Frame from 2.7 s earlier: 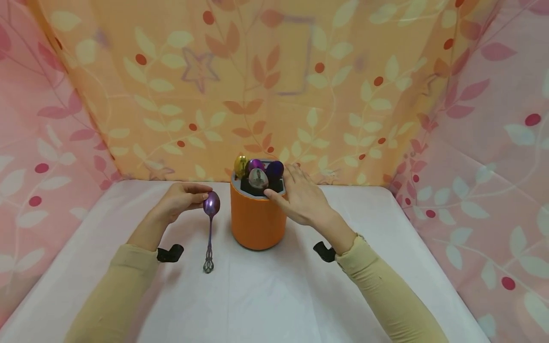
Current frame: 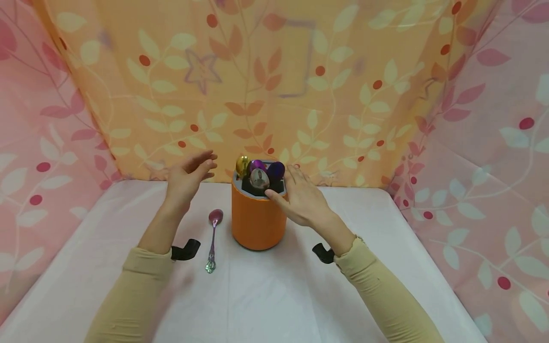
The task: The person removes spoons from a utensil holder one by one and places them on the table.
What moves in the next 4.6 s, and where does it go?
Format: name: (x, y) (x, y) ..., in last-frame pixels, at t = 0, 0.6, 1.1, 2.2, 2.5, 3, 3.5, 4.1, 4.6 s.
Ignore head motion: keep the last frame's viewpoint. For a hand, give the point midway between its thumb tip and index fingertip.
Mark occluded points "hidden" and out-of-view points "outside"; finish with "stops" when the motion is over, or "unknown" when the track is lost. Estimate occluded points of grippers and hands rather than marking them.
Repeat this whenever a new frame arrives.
iridescent spoon with long thin handle: (256, 165) (256, 165) (256, 165) (258, 165) (258, 164) (250, 156) (238, 154) (217, 147) (191, 143)
gold spoon: (242, 165) (242, 165) (250, 163) (269, 166) stops
left hand: (211, 157) (237, 158) (244, 162) (252, 166) (251, 164) (240, 149) (223, 140) (188, 127) (149, 122)

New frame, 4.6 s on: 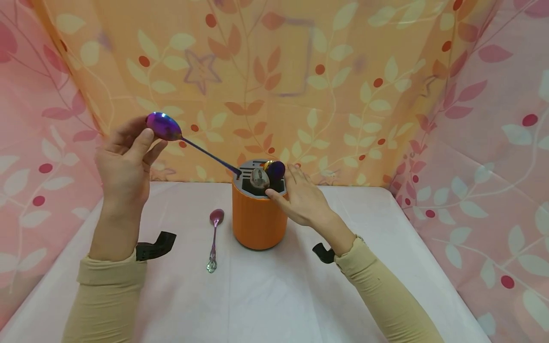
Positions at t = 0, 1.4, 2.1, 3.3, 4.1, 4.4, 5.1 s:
iridescent spoon with long thin handle: (190, 143) (189, 228) (194, 232) (192, 239) stops
left hand: (148, 122) (186, 191) (193, 198) (188, 208) (188, 168) (201, 158) (247, 172)

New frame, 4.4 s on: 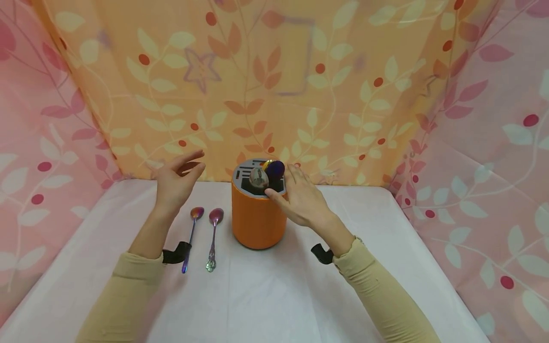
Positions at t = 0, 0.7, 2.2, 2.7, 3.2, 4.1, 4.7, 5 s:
silver spoon with black handle: (259, 178) (259, 178) (255, 172) (244, 166) (229, 166) (183, 153) (167, 189) (167, 212)
left hand: (200, 157) (246, 171) (246, 164) (226, 154) (200, 143) (126, 132) (140, 160) (155, 177)

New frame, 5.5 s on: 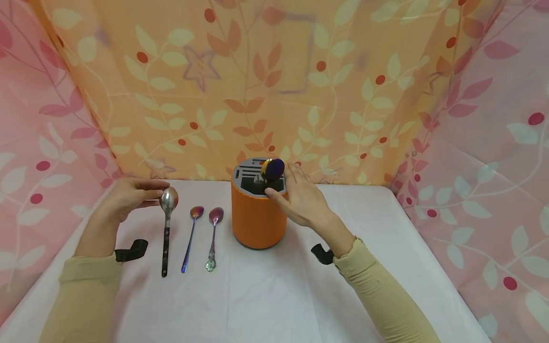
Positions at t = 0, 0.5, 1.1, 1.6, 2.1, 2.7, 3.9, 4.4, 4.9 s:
silver spoon with black handle: (167, 230) (170, 234) (176, 238) (176, 237) (174, 233) stops
dark purple round spoon: (275, 169) (275, 169) (275, 169) (275, 169) (275, 169) (275, 169) (276, 170) (265, 167) (244, 155)
left hand: (163, 188) (172, 195) (172, 201) (170, 204) (168, 203) (187, 165) (272, 165) (259, 161) (235, 148)

